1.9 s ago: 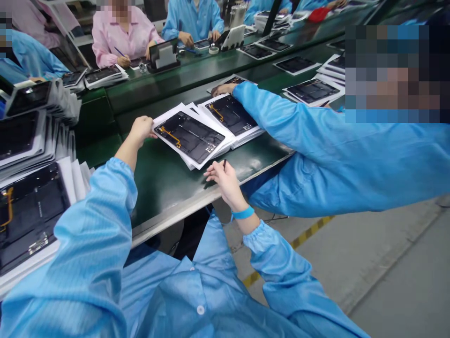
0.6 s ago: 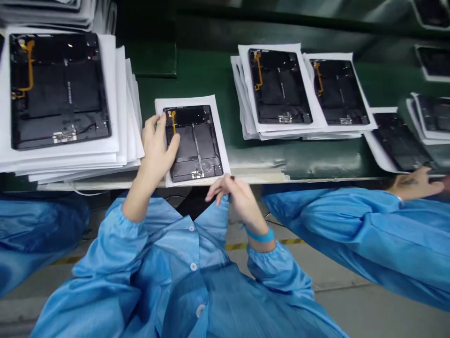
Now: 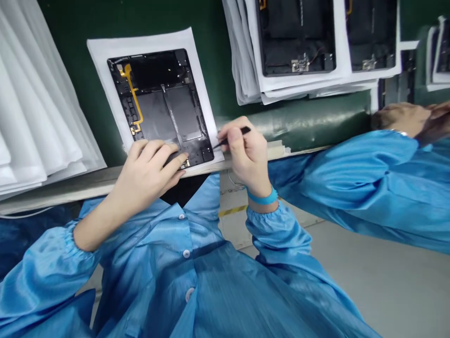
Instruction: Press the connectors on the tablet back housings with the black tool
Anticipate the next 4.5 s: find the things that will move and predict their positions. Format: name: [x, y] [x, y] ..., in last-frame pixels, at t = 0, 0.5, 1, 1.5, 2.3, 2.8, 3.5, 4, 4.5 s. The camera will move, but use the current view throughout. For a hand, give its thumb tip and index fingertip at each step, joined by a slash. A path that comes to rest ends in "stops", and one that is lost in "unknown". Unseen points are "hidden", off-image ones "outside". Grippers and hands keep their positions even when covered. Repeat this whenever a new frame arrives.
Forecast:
thin black pressing tool: [232, 137] [208, 126] [214, 124] [195, 128] [206, 120] [219, 136] [215, 148] [212, 150] [211, 152]
left hand: [181, 169]/[188, 157] [181, 170]/[185, 157] [184, 167]/[190, 158] [181, 168]/[181, 156] [175, 168]/[189, 161] [174, 171]/[190, 161] [171, 170]/[186, 168] [172, 167]/[182, 166] [176, 169]/[180, 164]
right hand: [233, 127]/[215, 143] [198, 116]/[198, 140] [202, 114]/[200, 139] [175, 129]/[188, 141] [188, 118]/[196, 137] [211, 134]/[206, 146] [208, 145]/[196, 155] [206, 146]/[195, 159] [202, 148]/[193, 158]

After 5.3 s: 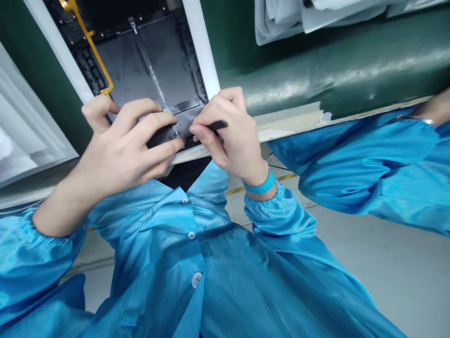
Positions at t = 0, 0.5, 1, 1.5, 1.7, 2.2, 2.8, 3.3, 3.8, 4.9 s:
black tablet back housing on white sheet: [131, 56] [129, 52] [127, 53] [130, 52] [130, 50] [131, 48] [131, 48] [132, 50] [129, 50] [132, 47]
thin black pressing tool: [210, 129] [208, 122] [216, 102] [228, 86] [230, 87] [232, 91] [230, 96] [225, 105] [223, 106] [233, 94]
left hand: [169, 155]/[179, 147] [173, 152]/[178, 147] [174, 152]/[182, 143] [170, 151]/[193, 137] [176, 149]/[197, 132] [181, 149]/[201, 128] [183, 148]/[199, 130] [185, 149]/[195, 123] [184, 148]/[195, 127] [190, 155]/[194, 135]
right hand: [195, 124]/[192, 141] [188, 116]/[183, 132] [203, 94]/[195, 116] [210, 80]/[206, 106] [218, 76]/[208, 108] [217, 78]/[212, 111] [214, 83]/[210, 119] [212, 100]/[203, 119] [209, 101]/[202, 122] [224, 79]/[209, 111]

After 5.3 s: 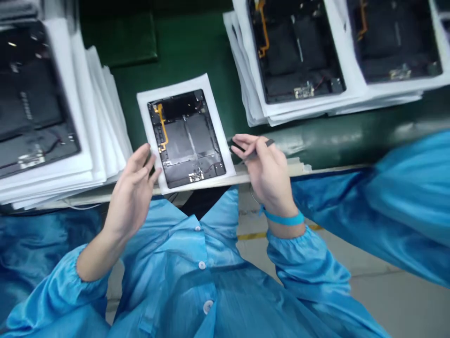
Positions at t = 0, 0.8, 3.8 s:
black tablet back housing on white sheet: [186, 138] [180, 162] [43, 85]
black tablet back housing on white sheet: [295, 47] [295, 47] [180, 139]
thin black pressing tool: [259, 146] [241, 184] [186, 195]
left hand: [150, 163]/[152, 145] [162, 163]/[158, 161] [172, 81]/[153, 79]
right hand: [258, 136]/[244, 156] [237, 169]/[245, 186] [172, 194]/[173, 204]

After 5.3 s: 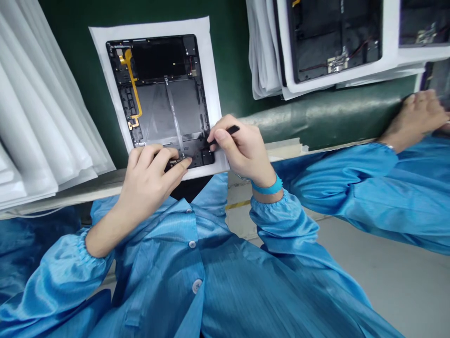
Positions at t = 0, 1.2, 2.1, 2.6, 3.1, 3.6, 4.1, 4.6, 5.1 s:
black tablet back housing on white sheet: [160, 101] hidden [161, 103] [161, 101] [156, 97] [156, 96] [158, 97] [161, 101] [171, 130]
thin black pressing tool: [224, 135] [193, 157] [210, 154] [210, 152] [210, 148] [221, 138] [231, 136] [242, 134] [244, 129]
right hand: [215, 128]/[208, 146] [182, 156]/[181, 157] [197, 153]/[199, 162] [196, 154]/[197, 160] [198, 151]/[197, 154] [213, 134]/[206, 145] [224, 130]/[213, 143] [240, 125]/[224, 141] [238, 105]/[230, 128]

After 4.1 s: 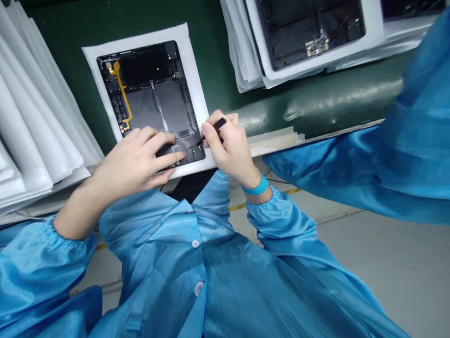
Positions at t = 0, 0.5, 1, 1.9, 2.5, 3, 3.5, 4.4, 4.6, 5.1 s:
black tablet back housing on white sheet: [149, 101] [152, 105] [162, 131] [142, 102] outside outside stops
black tablet back housing on white sheet: [311, 28] [311, 28] [311, 28] [311, 28] [311, 28] [311, 28] outside [177, 118] [160, 114] [161, 107]
thin black pressing tool: [214, 130] [222, 126] [225, 122] [221, 102] [108, 121] [315, 113] [326, 78] [202, 178] [191, 178] [232, 125]
left hand: [173, 165]/[181, 154] [173, 164]/[181, 146] [109, 157]/[110, 147] unknown
right hand: [204, 124]/[199, 139] [216, 117]/[209, 135] [214, 99]/[213, 123] [169, 109]/[216, 113] [47, 132]/[116, 138] [298, 99]/[282, 122] [327, 32]/[310, 79] [184, 186]/[196, 186] [177, 181]/[182, 191] [231, 110]/[216, 129]

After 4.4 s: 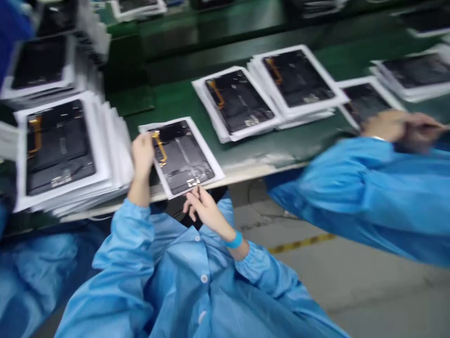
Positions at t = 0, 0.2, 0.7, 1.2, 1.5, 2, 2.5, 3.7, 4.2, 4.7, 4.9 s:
black tablet back housing on white sheet: [181, 156] [177, 155] [175, 152] [175, 149] stops
thin black pressing tool: [198, 192] [190, 190] [213, 160] [211, 158] [206, 160] [204, 164] [203, 168] stops
left hand: [151, 129]/[154, 140] [154, 138]/[146, 132] [183, 186]/[186, 180] [189, 183]/[195, 178] [189, 183]/[195, 179] [181, 184]/[190, 178] stops
right hand: [185, 193]/[195, 199] [180, 189]/[185, 202] [209, 153]/[207, 163] [206, 153]/[206, 165] [201, 157]/[201, 167] [197, 162]/[198, 172] [196, 166]/[195, 174] stops

